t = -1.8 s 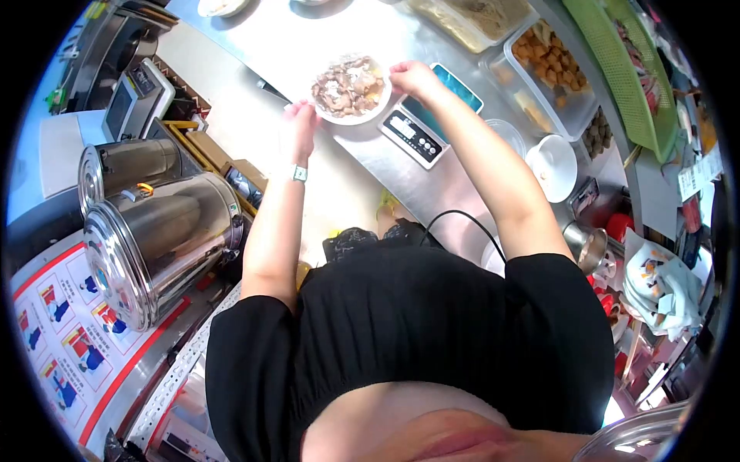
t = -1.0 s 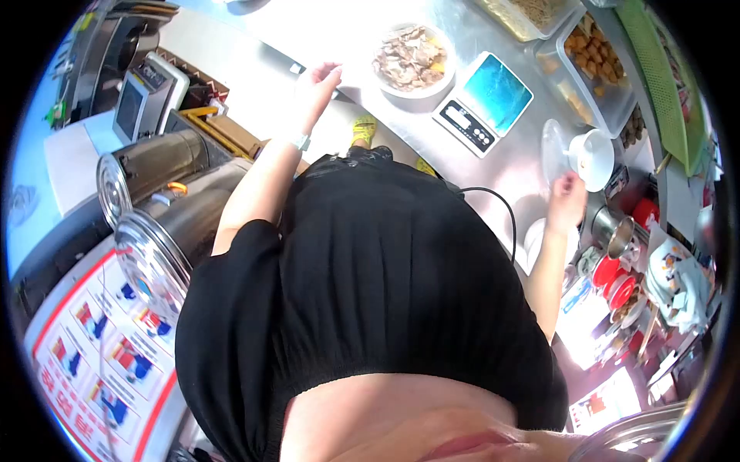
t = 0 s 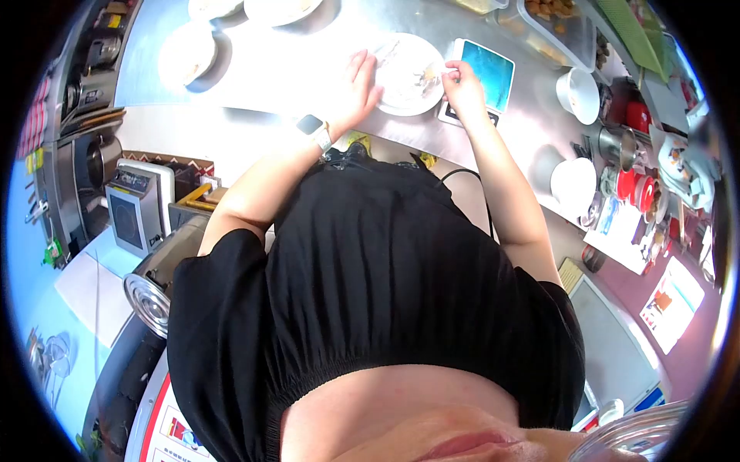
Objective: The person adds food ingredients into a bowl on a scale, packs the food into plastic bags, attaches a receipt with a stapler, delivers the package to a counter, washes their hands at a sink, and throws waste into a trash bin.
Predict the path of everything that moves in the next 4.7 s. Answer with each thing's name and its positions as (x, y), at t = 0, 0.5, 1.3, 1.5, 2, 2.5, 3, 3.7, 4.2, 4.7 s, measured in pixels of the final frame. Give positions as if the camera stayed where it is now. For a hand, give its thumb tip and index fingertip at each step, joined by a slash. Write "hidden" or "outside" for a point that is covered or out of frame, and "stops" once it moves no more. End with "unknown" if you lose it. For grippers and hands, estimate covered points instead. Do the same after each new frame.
white takeaway bowl of meat: (406, 75) (404, 77) (411, 79) (408, 74) (401, 72) (405, 69) (409, 59) stops
clear round plastic lid: (406, 73) (412, 75) (421, 80) (418, 75) (411, 73) (409, 68) (411, 58) (411, 54) (408, 55) (415, 57)
left hand: (382, 92)/(371, 59) (402, 114)/(387, 55) (418, 117)/(399, 54) (417, 119)/(398, 56) (409, 109)/(381, 58) (367, 74)/(366, 72) (388, 90)/(386, 93) (368, 68)/(370, 69) (363, 61)/(364, 62) (410, 90)/(419, 35)
right hand: (444, 74)/(450, 66) (426, 70)/(426, 43) (405, 59)/(395, 40) (439, 81)/(441, 58) (417, 105)/(419, 98) (412, 111)/(410, 110) (416, 94)/(411, 96) (441, 76)/(440, 73) (428, 86)/(426, 84) (436, 56)/(433, 45)

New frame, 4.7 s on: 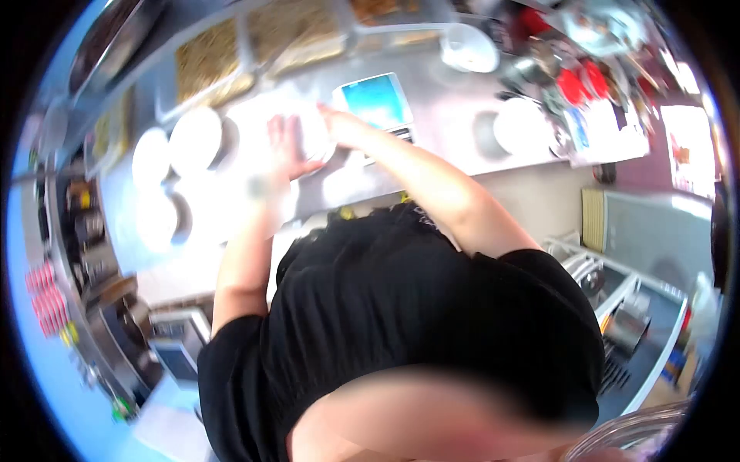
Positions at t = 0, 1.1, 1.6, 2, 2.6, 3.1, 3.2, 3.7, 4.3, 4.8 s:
printed white plastic bag: hidden (627, 54) (623, 54) (625, 65) (538, 112) (490, 122) (487, 119) (489, 120) (469, 139) (470, 132)
left hand: (318, 161)/(294, 116) (437, 140)/(433, 147) (528, 125)/(529, 115) (680, 193)/(685, 173) (509, 117)/(501, 104) (448, 118)/(447, 120) (447, 111)/(445, 114) (471, 115)/(460, 113) (429, 105)/(426, 104) (455, 143)/(460, 132)
right hand: (318, 122)/(314, 112) (614, 54)/(615, 49) (620, 58)/(619, 63) (624, 72)/(623, 73) (546, 94)/(532, 91) (521, 84)/(511, 85) (538, 88)/(536, 82) (489, 120)/(484, 119) (501, 121)/(498, 113) (471, 130)/(460, 120)

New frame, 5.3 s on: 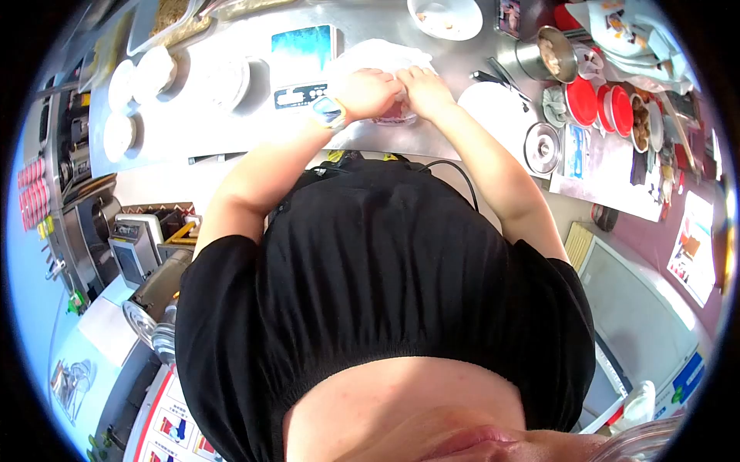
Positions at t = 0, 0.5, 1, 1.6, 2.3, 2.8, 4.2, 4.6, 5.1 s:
white takeaway bowl of meat: (224, 83) (224, 83) (224, 83) (224, 83) (224, 83) (215, 82) (396, 82) stops
clear round plastic lid: (222, 82) (222, 82) (222, 82) (222, 82) (222, 82) (215, 80) (396, 80) (398, 74) (398, 74)
printed white plastic bag: (385, 79) (396, 90) (400, 93) (394, 93) (396, 83) (396, 83) (396, 83) (398, 86) (409, 79)
left hand: (386, 97)/(387, 93) (381, 99)/(387, 74) (388, 92)/(393, 74) (394, 95)/(396, 78) (222, 108)/(217, 103) (192, 107)/(194, 103) (360, 102)/(357, 104) (336, 87)/(336, 90) (352, 67)/(360, 51)
right hand: (404, 94)/(400, 77) (416, 103)/(406, 72) (411, 113)/(402, 84) (410, 106)/(398, 80) (330, 34)/(329, 40) (245, 64)/(255, 48) (436, 63)/(443, 46) (456, 62)/(457, 47) (481, 75)/(482, 64)

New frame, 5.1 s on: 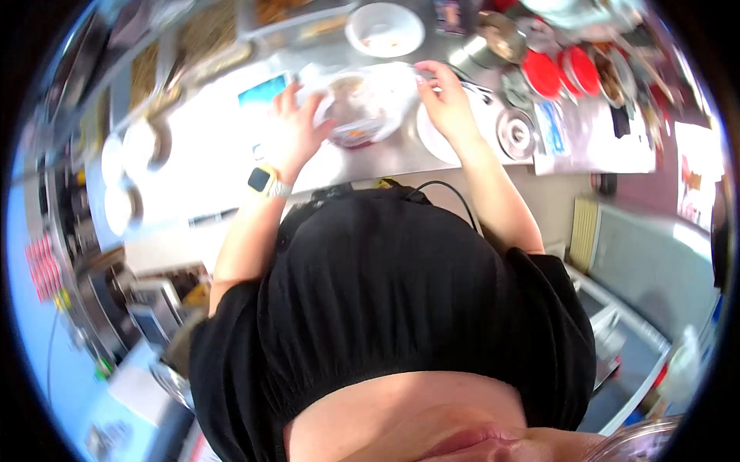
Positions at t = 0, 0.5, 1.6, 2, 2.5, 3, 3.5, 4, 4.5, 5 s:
small lidded cup of dark sauce: hidden hidden (560, 390) (578, 270) (278, 139) (236, 161) stops
left hand: (304, 110)/(307, 94) (391, 168)/(401, 169) (554, 277)/(560, 284) (535, 253)/(537, 242) (263, 167)/(243, 147) (225, 172)/(218, 173) (215, 173)/(220, 173) (257, 302)/(245, 302) (389, 436)/(388, 444) (364, 457)/(358, 460)
right hand: (421, 82)/(421, 72) (483, 274)/(507, 268) (563, 397)/(563, 398) (579, 298)/(583, 295) (432, 160)/(430, 147) outside (498, 52)/(490, 49) (418, 42)/(399, 39) (294, 276)/(265, 278) (356, 377)/(348, 379)

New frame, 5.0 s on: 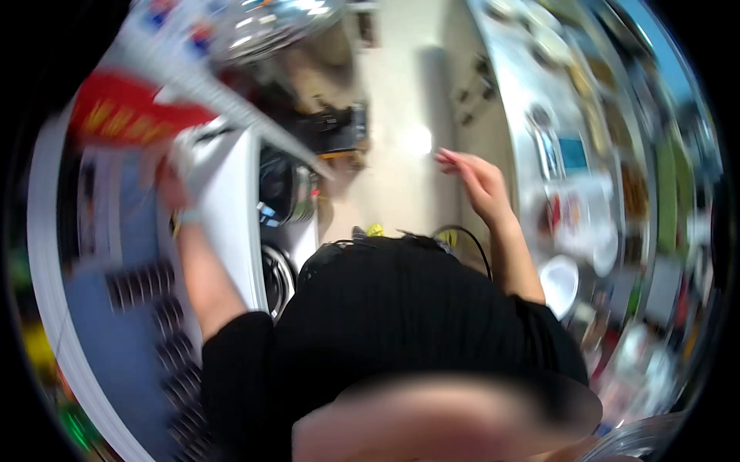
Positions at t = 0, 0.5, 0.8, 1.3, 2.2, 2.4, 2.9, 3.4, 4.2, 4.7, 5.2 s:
small lidded cup of dark sauce: (538, 118) (538, 118) (538, 118) (538, 118) hidden hidden (567, 127) (598, 218) (599, 208) stops
white rectangular food box: (162, 159) (230, 99) (609, 207) (645, 205) (629, 190) (608, 190) (611, 203) stops
red chopstick and utensil packet: hidden hidden hidden hidden hidden hidden hidden hidden hidden (681, 201) (641, 240)
left hand: (176, 159)/(169, 150) (216, 155)/(209, 142) (551, 167)/(562, 159) (616, 202)/(632, 202) (597, 190)/(599, 192) (575, 141)/(584, 129) (571, 140)/(587, 124) (593, 224)/(611, 227) (607, 184)/(610, 183) (601, 169)/(613, 177) (582, 186)/(592, 190)
right hand: (463, 166)/(447, 154) (540, 184)/(525, 168) (593, 193)/(578, 172) (604, 236)/(617, 245) (615, 216)/(615, 210) (588, 205)/(594, 205) (583, 217)/(593, 214) (598, 248)/(600, 243) (661, 237)/(662, 233) (683, 206)/(684, 206) (644, 241)/(644, 239)

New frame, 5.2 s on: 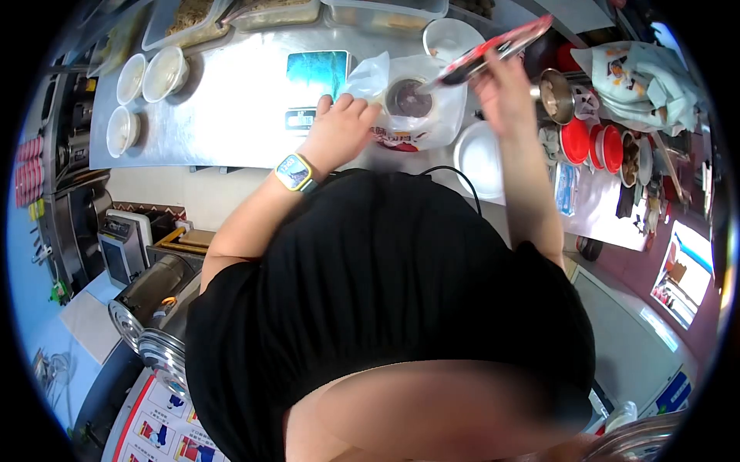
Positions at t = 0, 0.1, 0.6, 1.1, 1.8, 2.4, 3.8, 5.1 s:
printed white plastic bag: (407, 104) (400, 107) (403, 107) (405, 110) (402, 111) (410, 119) (410, 116) (404, 137)
red chopstick and utensil packet: (491, 53) (465, 82) (389, 131) (399, 136) (406, 130) hidden hidden hidden
left hand: (367, 133)/(376, 113) (362, 135)/(368, 124) (367, 147)/(360, 139) (368, 150)/(366, 143) (350, 85)/(355, 92) (375, 96)/(369, 78) (397, 97)/(418, 95) (411, 115)/(424, 109)
right hand: (494, 51)/(490, 42) (456, 82)/(458, 68) (411, 142)/(408, 129) (420, 150)/(421, 142) (422, 136)/(425, 121) (468, 101)/(467, 94) (429, 99)/(427, 83) (415, 114)/(412, 106)

